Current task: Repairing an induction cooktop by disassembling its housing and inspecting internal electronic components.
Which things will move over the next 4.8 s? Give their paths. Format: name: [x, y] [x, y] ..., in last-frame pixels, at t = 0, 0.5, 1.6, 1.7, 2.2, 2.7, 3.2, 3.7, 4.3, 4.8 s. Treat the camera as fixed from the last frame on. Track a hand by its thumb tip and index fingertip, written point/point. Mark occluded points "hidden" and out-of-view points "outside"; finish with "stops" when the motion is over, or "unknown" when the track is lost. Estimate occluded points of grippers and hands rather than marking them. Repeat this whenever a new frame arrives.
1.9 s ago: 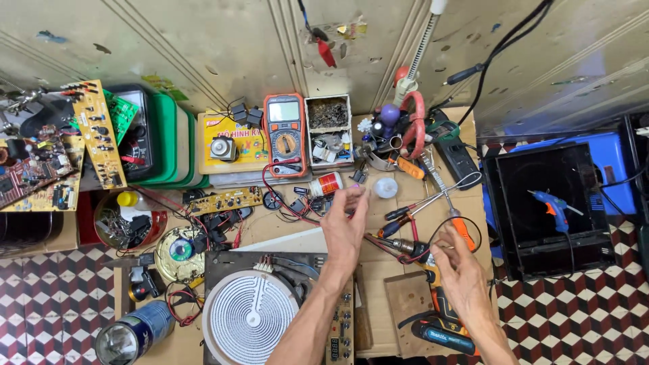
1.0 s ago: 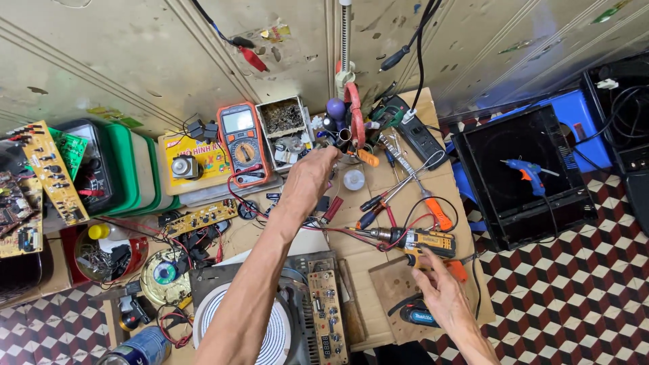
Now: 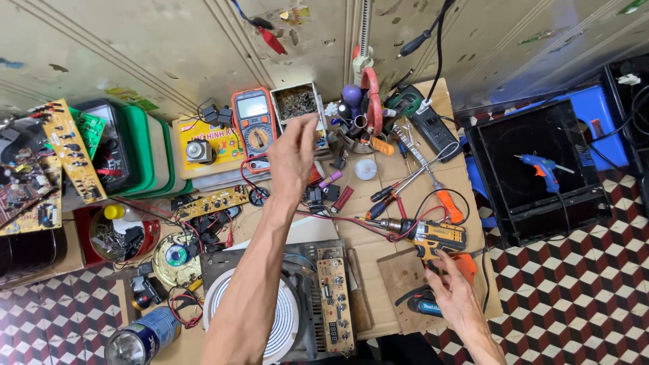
yellow and black cordless drill: [436, 241] [433, 251] [502, 340] [553, 359] outside outside outside outside outside outside
left hand: [319, 126]/[319, 117] [285, 277]/[289, 279] [326, 344]/[324, 328] [320, 345]/[322, 330] [304, 313]/[306, 303] [312, 300]/[312, 287] [314, 299]/[319, 287] [319, 346]/[323, 331] [333, 339]/[329, 329] [341, 335]/[327, 326]
right hand: [428, 272]/[440, 250] [435, 269]/[454, 268] [490, 346]/[504, 306] [522, 362]/[527, 321] outside outside outside outside outside outside

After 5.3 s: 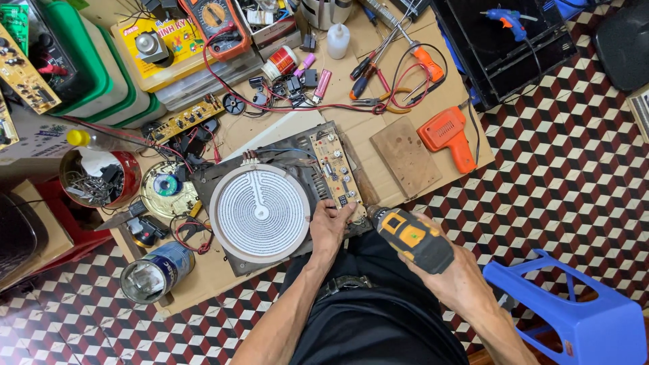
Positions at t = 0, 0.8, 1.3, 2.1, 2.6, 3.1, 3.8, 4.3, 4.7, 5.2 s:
yellow and black cordless drill: [412, 239] [408, 225] [410, 229] [391, 228] [433, 213] [453, 181] [432, 194] [400, 213] [379, 223] [369, 219]
left hand: [354, 204]/[337, 204] [356, 215]/[333, 202] [359, 208]/[354, 204] [357, 214]/[356, 206] [358, 209]/[356, 203] [361, 210]/[355, 213] [358, 223]/[346, 216] [339, 229]/[335, 217] [338, 225]/[339, 213] [335, 223]/[327, 215]
right hand: [404, 256]/[412, 228] [392, 244]/[407, 216] [397, 248]/[409, 209] [378, 249]/[394, 211] [418, 243]/[419, 218] [436, 213]/[431, 180] [422, 226]/[415, 204] [402, 241]/[394, 219] [379, 248]/[372, 222] [372, 248]/[371, 222]

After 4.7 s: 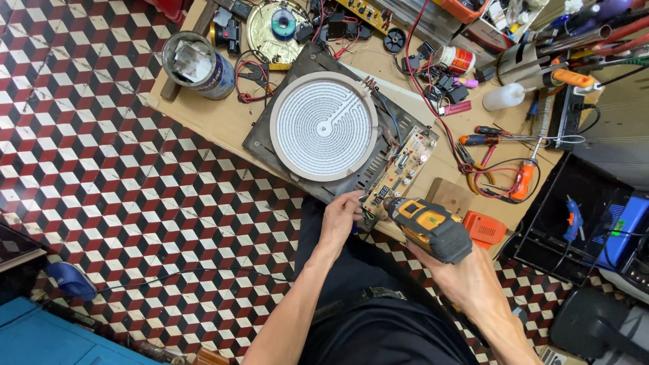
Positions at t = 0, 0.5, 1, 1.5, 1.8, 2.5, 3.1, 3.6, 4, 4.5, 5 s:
yellow and black cordless drill: [430, 229] [422, 218] [427, 219] [427, 220] [424, 223] [421, 231] [463, 238] [444, 235] [478, 243] [509, 203] [513, 193]
left hand: [356, 200]/[363, 194] [362, 196]/[362, 185] [366, 197]/[367, 188] [374, 198]/[376, 191] [374, 198]/[377, 191] [374, 198]/[378, 192] [376, 196]/[376, 191] [378, 196]/[376, 189] [389, 189]/[386, 187] [392, 136]/[395, 137] [397, 104]/[395, 103]
right hand: [411, 244]/[420, 223] [401, 239]/[414, 222] [405, 237]/[417, 222] [406, 239]/[417, 223] [405, 240]/[420, 224] [400, 249]/[424, 209] [434, 250]/[445, 231] [421, 251]/[431, 238] [449, 260]/[456, 236] [474, 215]/[479, 201] [478, 200]/[480, 197]

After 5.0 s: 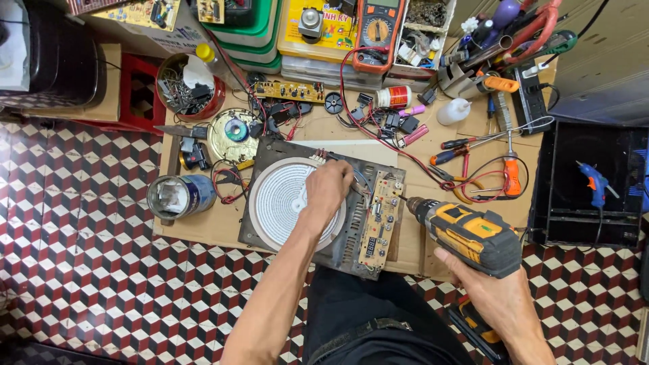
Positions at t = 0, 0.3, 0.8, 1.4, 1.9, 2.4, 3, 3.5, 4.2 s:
yellow and black cordless drill: [471, 237] [482, 239] [491, 239] [487, 254] [517, 281] [522, 329] [495, 303] [481, 339] [438, 354]
bunch of long thin screws: hidden hidden hidden hidden hidden hidden [296, 267] [278, 218] [273, 199]
left hand: [349, 173]/[348, 171] [350, 169]/[348, 166] [356, 172]/[356, 173] [347, 172]/[348, 175] [353, 168]/[354, 170] [358, 160]/[356, 154] [293, 271]/[298, 267] [271, 220]/[274, 217] [271, 203]/[273, 201]
right hand: [439, 255]/[444, 247] [447, 254]/[456, 252] [459, 255]/[465, 248] [459, 270]/[469, 261] [480, 285]/[489, 271] [482, 324]/[494, 317] [463, 315]/[471, 296] [441, 340]/[453, 328] [400, 351]/[414, 334]

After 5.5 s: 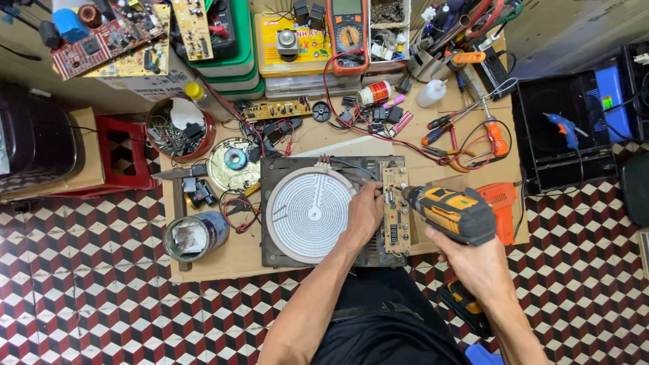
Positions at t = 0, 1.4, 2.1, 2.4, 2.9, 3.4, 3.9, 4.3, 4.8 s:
yellow and black cordless drill: [452, 213] [429, 189] [429, 194] [426, 195] [425, 197] [475, 209] stops
left hand: [380, 196]/[379, 185] [385, 188]/[385, 187] [382, 190]/[384, 182] [385, 189]/[385, 185] [384, 189]/[384, 187] [389, 191]/[385, 189] [375, 173]/[376, 170] [396, 190]/[396, 177] [402, 191]/[402, 179]
right hand: [429, 231]/[435, 222] [413, 211]/[419, 194] [409, 215]/[421, 202] [410, 217]/[423, 203] [410, 219]/[422, 206] [439, 226]/[450, 218] [452, 220]/[459, 212] [449, 219]/[454, 212] [450, 222]/[456, 220]

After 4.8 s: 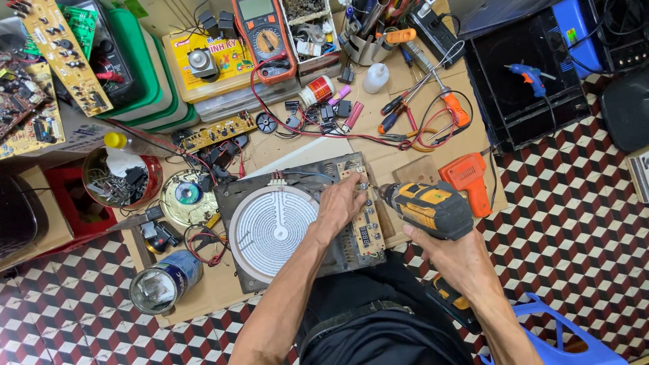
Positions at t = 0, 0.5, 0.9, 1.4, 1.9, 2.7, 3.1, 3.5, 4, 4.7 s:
yellow and black cordless drill: [430, 208] [423, 208] [409, 204] [405, 199] [409, 197] [410, 204] [488, 234] [511, 299] [480, 198] [447, 150]
left hand: [363, 194]/[362, 181] [361, 193]/[361, 181] [363, 191]/[362, 182] [367, 194]/[361, 184] [369, 193]/[360, 176] [362, 191]/[362, 179] [365, 187]/[363, 179] [383, 177]/[373, 178] [281, 236]/[287, 232] [325, 263]/[327, 252]
right hand: [406, 231]/[415, 224] [402, 230]/[410, 220] [397, 224]/[406, 204] [389, 223]/[401, 202] [392, 225]/[401, 211] [393, 228]/[404, 209] [450, 251]/[458, 240] [472, 302]/[480, 293] [466, 195]/[456, 188] [437, 159]/[430, 161]

